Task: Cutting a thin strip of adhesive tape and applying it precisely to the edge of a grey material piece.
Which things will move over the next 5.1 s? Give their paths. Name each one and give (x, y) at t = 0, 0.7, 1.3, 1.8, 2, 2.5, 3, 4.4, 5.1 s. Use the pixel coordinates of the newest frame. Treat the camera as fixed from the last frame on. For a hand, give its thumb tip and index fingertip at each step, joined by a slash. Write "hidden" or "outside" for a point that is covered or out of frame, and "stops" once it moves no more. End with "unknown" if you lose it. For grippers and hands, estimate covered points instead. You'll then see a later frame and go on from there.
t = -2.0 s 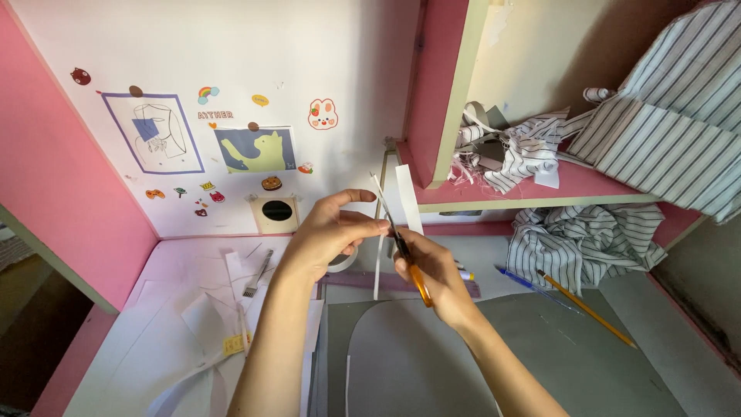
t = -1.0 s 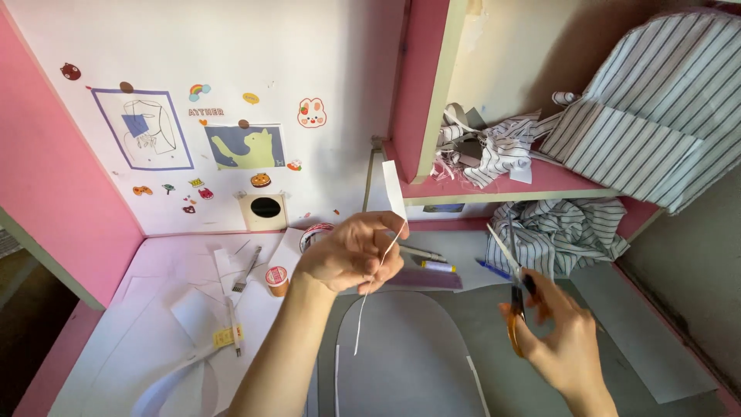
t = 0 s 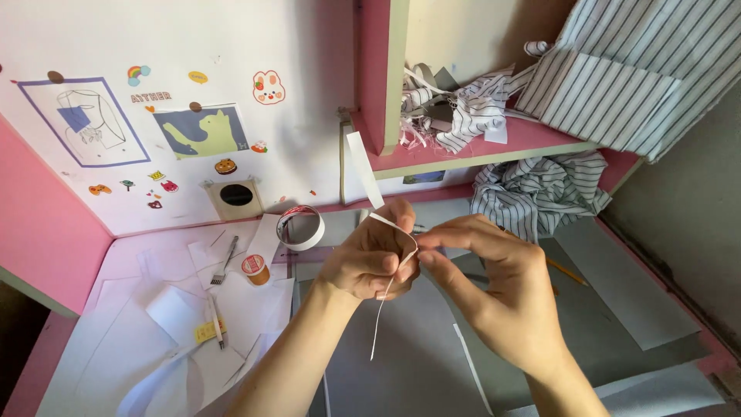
thin white tape strip: (398, 269) (400, 276) (399, 274) (364, 269) (345, 245) (391, 246) (435, 263) (443, 291) (435, 292)
left hand: (392, 263)/(405, 235) (400, 263)/(399, 255) (399, 259)/(402, 254) (377, 236)/(374, 230) (349, 230)/(348, 220) (393, 244)/(394, 207) (441, 261)/(441, 233) (448, 324)/(430, 267) (449, 321)/(419, 271)
right hand: (427, 257)/(417, 244) (427, 269)/(426, 266) (430, 261)/(433, 262) (474, 139)/(466, 137) (458, 132)/(462, 129) (473, 129)/(446, 105) (466, 349)/(464, 313) (465, 364)/(471, 345) (468, 356)/(473, 339)

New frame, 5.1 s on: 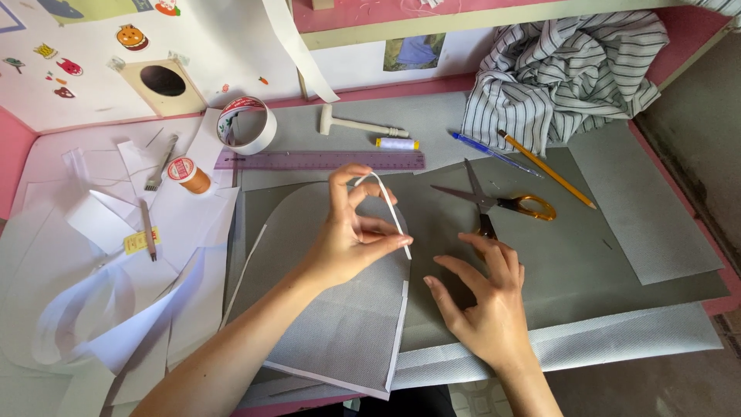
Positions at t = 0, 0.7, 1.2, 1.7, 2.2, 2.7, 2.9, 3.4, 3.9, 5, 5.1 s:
thin white tape strip: (391, 208) (407, 229) (411, 233) (412, 239) (412, 243) (410, 239) (408, 234) (411, 235) (411, 239) (408, 230) (408, 230)
left hand: (406, 243)/(372, 181) (407, 264)/(403, 201) (406, 265)/(407, 206) (405, 266)/(411, 212) (403, 259)/(414, 215) (407, 254)/(411, 205) (412, 239)/(405, 198) (412, 237)/(413, 203) (410, 236)/(416, 207) (408, 228)/(400, 179) (407, 229)/(401, 181)
right hand: (427, 282)/(436, 263) (447, 294)/(420, 281) (436, 286)/(448, 295) (436, 303)/(408, 278) (433, 304)/(406, 280) (432, 304)/(406, 282) (432, 304)/(407, 282) (429, 306)/(406, 281) (427, 311)/(408, 284) (432, 313)/(413, 291) (433, 313)/(413, 291)

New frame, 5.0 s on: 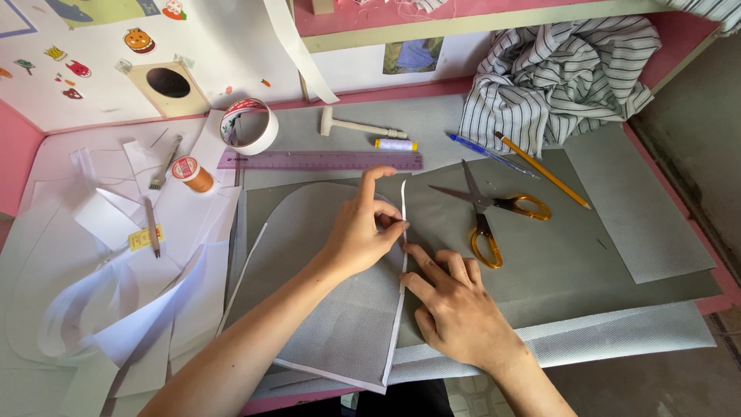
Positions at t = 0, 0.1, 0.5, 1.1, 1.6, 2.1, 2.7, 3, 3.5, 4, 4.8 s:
left hand: (405, 226)/(396, 178) (404, 226)/(398, 180) (401, 225)/(394, 182) (397, 217)/(392, 179) (397, 211)/(389, 171) (392, 210)/(385, 168) (396, 209)/(378, 165) (391, 208)/(377, 165) (390, 199)/(376, 159) (389, 200)/(377, 164) (385, 198)/(365, 158)
right hand: (428, 308)/(408, 287) (428, 308)/(409, 287) (426, 308)/(410, 279) (425, 308)/(398, 267) (424, 307)/(398, 259) (426, 218)/(417, 205) (409, 231)/(404, 214) (408, 230)/(403, 219) (408, 231)/(399, 214) stops

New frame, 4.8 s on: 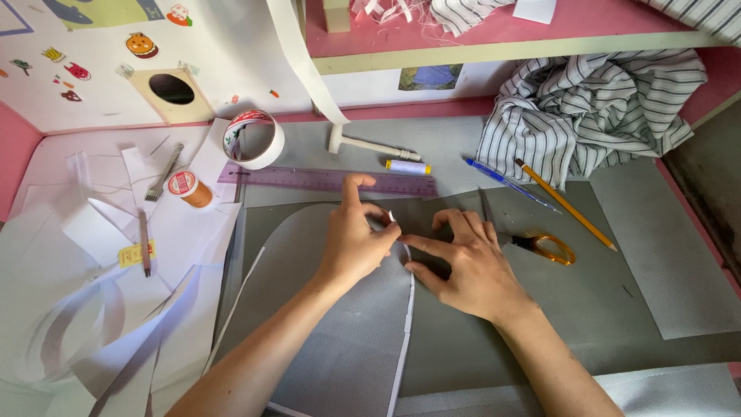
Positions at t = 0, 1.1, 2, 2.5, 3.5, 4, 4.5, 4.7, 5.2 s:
thin white tape strip: (406, 248) (405, 244) (406, 243) (404, 242) (401, 235) stops
left hand: (394, 229)/(375, 184) (387, 222)/(367, 191) (388, 231)/(368, 199) (381, 220)/(356, 196) (379, 218)/(358, 194) (376, 216)/(353, 194) (376, 213)/(353, 192) (376, 212)/(353, 191) (374, 217)/(352, 199)
right hand: (415, 269)/(408, 242) (413, 270)/(402, 236) (412, 269)/(402, 232) (412, 268)/(404, 230) (404, 246)/(395, 227) (396, 250)/(399, 235) (392, 252)/(394, 228) (389, 251)/(391, 225) (398, 236)/(390, 223)

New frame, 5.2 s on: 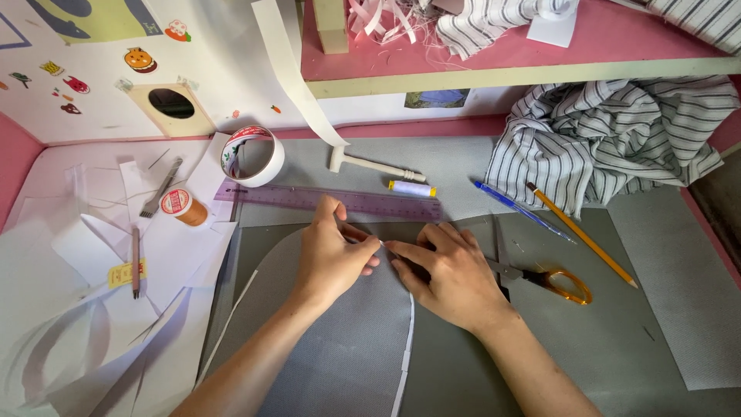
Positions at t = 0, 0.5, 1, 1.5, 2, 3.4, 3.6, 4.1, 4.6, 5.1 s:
right hand: (398, 264)/(391, 249) (398, 262)/(394, 254) (398, 263)/(392, 250) (399, 264)/(389, 241) (401, 264)/(392, 258) (401, 263)/(386, 251) (401, 263)/(386, 251) (402, 264)/(385, 252) (401, 270)/(391, 256) (428, 268)/(393, 256)

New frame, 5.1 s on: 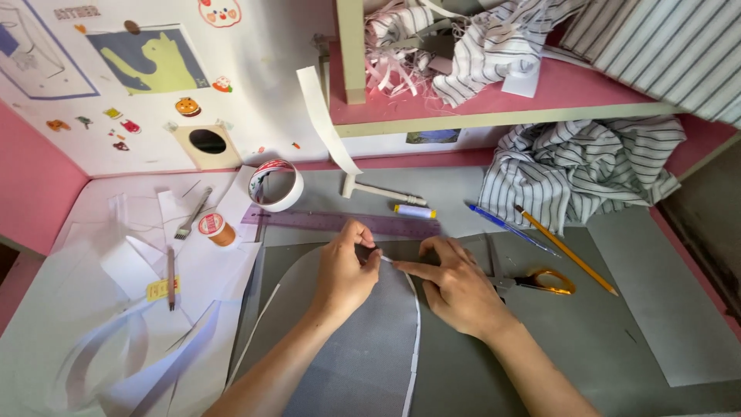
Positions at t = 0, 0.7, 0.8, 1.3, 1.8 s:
left hand: (375, 253)/(368, 244) (375, 257)/(373, 250) (375, 258)/(374, 251) (378, 260)/(377, 255) (323, 295)/(305, 256)
right hand: (431, 279)/(400, 270) (434, 278)/(409, 279) (432, 279)/(412, 283) (430, 281)/(412, 285) (433, 276)/(402, 280)

